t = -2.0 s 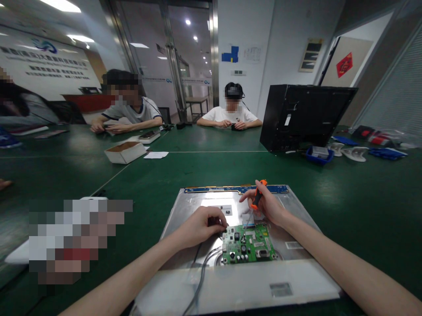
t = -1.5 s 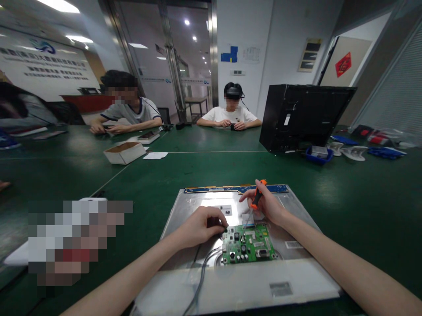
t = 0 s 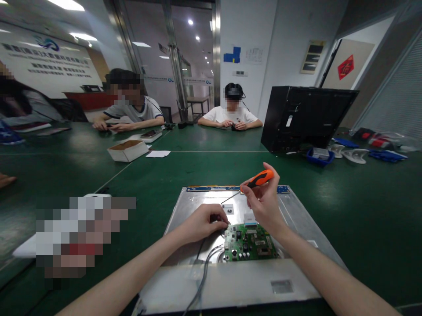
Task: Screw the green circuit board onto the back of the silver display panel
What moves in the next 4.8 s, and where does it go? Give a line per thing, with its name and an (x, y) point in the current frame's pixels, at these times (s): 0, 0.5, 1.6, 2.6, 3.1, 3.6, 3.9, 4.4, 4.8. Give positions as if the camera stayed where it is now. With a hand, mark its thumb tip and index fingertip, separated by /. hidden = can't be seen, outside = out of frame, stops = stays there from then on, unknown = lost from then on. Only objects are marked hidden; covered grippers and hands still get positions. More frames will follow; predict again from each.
orange and black screwdriver: (253, 183) (239, 195) (234, 199) (233, 203) stops
right hand: (242, 186)/(260, 165) (235, 203)/(246, 172) (231, 208)/(239, 180) (230, 210)/(236, 183) stops

